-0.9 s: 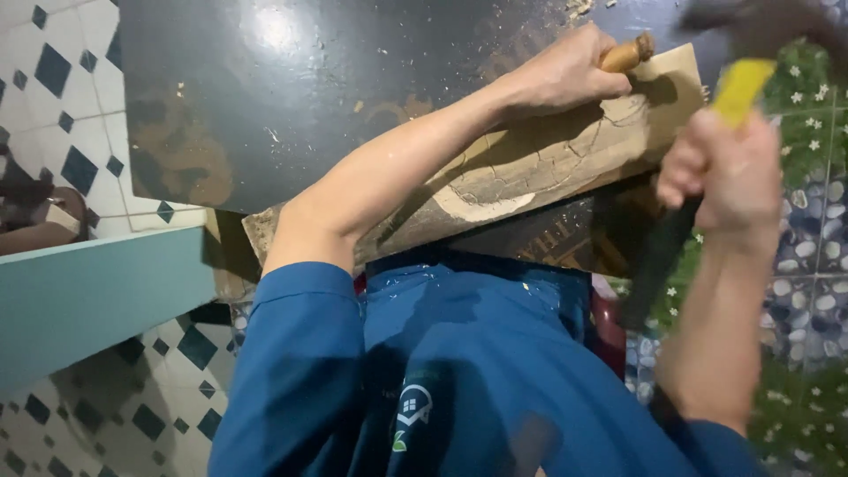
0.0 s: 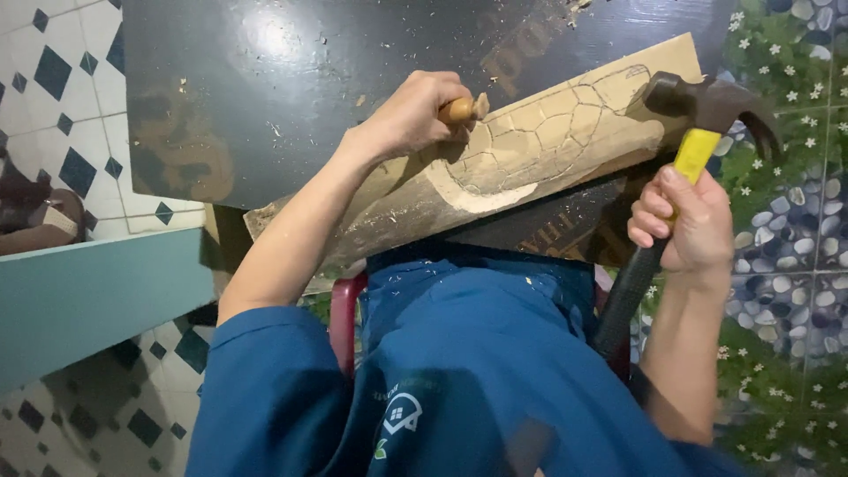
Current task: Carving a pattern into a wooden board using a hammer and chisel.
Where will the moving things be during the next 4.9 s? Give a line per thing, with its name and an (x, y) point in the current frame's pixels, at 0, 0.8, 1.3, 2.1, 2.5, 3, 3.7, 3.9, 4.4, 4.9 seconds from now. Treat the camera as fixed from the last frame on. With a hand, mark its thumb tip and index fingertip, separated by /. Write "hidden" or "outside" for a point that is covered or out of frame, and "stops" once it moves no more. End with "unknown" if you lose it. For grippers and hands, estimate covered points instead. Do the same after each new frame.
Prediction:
claw hammer with yellow and black handle: (680, 186) (681, 185) (676, 186) (694, 189) (703, 190) (703, 191) (701, 195) (703, 195) (800, 226) (841, 166)
wooden-handled chisel: (456, 111) (437, 101) (456, 100) (599, 29) (608, 30) (621, 22) (623, 25) (620, 27) (621, 39) (622, 29)
left hand: (461, 136)/(452, 131) (446, 119)/(453, 116) (476, 126)/(461, 127) (647, 58)/(624, 29) (662, 57)/(605, 56) (672, 44)/(682, 8) (673, 49)/(673, 26) (670, 53)/(650, 41) (661, 58)/(621, 62) (660, 49)/(620, 62)
right hand: (661, 171)/(671, 193) (662, 172)/(665, 195) (658, 171)/(661, 192) (679, 175)/(675, 190) (688, 178)/(681, 194) (688, 178)/(681, 194) (688, 180)/(683, 196) (687, 180)/(684, 197) (837, 172)/(803, 181) (838, 146)/outside

